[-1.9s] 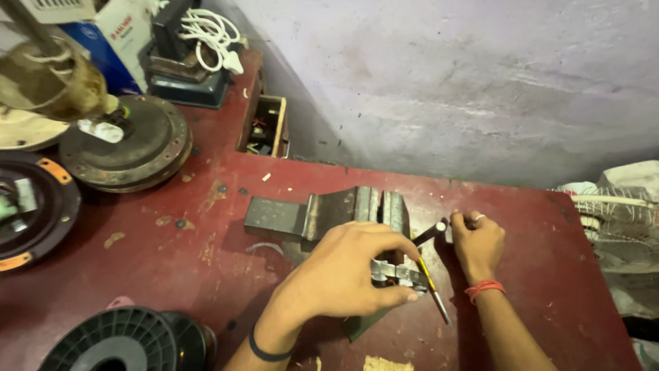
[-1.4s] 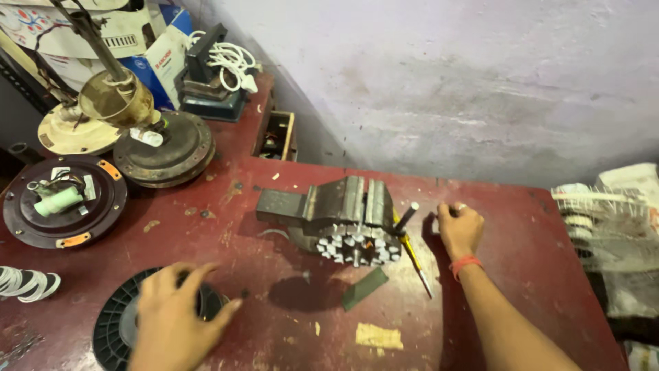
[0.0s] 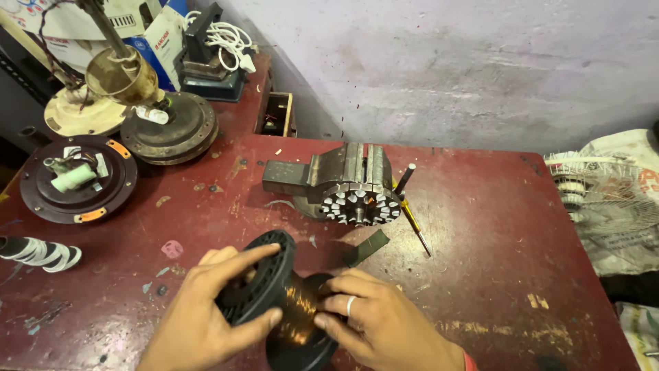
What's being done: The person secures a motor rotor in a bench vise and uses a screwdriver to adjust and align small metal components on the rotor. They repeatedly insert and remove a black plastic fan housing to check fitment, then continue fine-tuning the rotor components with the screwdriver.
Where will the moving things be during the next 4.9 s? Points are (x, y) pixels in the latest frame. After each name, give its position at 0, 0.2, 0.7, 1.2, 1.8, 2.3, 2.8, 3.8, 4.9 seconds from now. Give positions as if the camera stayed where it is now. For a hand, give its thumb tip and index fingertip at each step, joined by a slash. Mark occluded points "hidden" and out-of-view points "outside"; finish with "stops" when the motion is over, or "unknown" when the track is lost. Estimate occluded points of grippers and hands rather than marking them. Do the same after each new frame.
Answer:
black spool of copper wire: (283, 305) (284, 295) (220, 314) (138, 278) (215, 302) stops
left hand: (278, 320)/(278, 247) (277, 296)/(259, 237) (186, 300)/(177, 246) (137, 276)/(73, 266) (265, 288)/(244, 237) (359, 198)/(368, 164) (352, 202)/(357, 170) (344, 203)/(343, 180) (343, 196)/(353, 181)
right hand: (312, 330)/(319, 308) (313, 359)/(326, 333) (393, 310)/(401, 304) (404, 345)/(421, 342) outside (375, 243)/(383, 229) (362, 232)/(355, 231) (378, 185)/(374, 180) (364, 250)/(364, 260)

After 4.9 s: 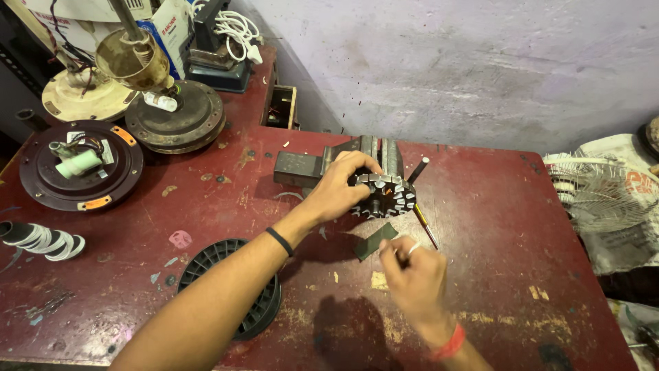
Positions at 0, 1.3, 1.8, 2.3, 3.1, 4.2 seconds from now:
yellow-handled screwdriver: (420, 214) (419, 216) (518, 244) (448, 252) (445, 268) (439, 267)
left hand: (365, 189)/(375, 175) (379, 199)/(386, 155) (373, 200)/(385, 159) (373, 197)/(382, 162) stops
right hand: (386, 244)/(384, 254) (422, 230)/(423, 226) (445, 234)/(448, 225) (403, 215)/(406, 207) (405, 224)/(411, 221) (400, 224)/(404, 221)

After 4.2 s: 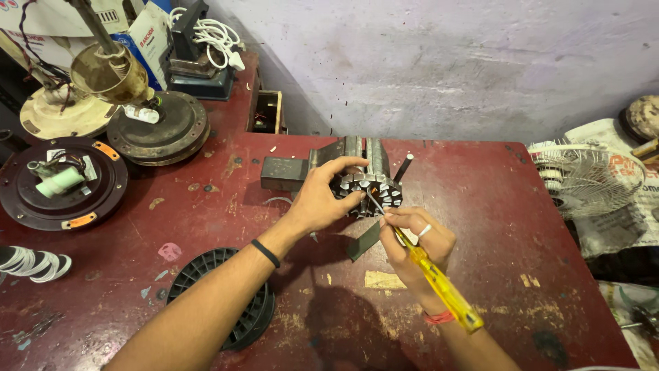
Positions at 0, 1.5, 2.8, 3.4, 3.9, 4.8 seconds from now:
yellow-handled screwdriver: (423, 261) (411, 269) (394, 258) (402, 264) (405, 264) (399, 264)
right hand: (385, 221)/(389, 217) (383, 223)/(387, 220) (376, 217)/(377, 211) (379, 225)/(381, 218) (382, 226)/(385, 220) (374, 225)/(378, 220)

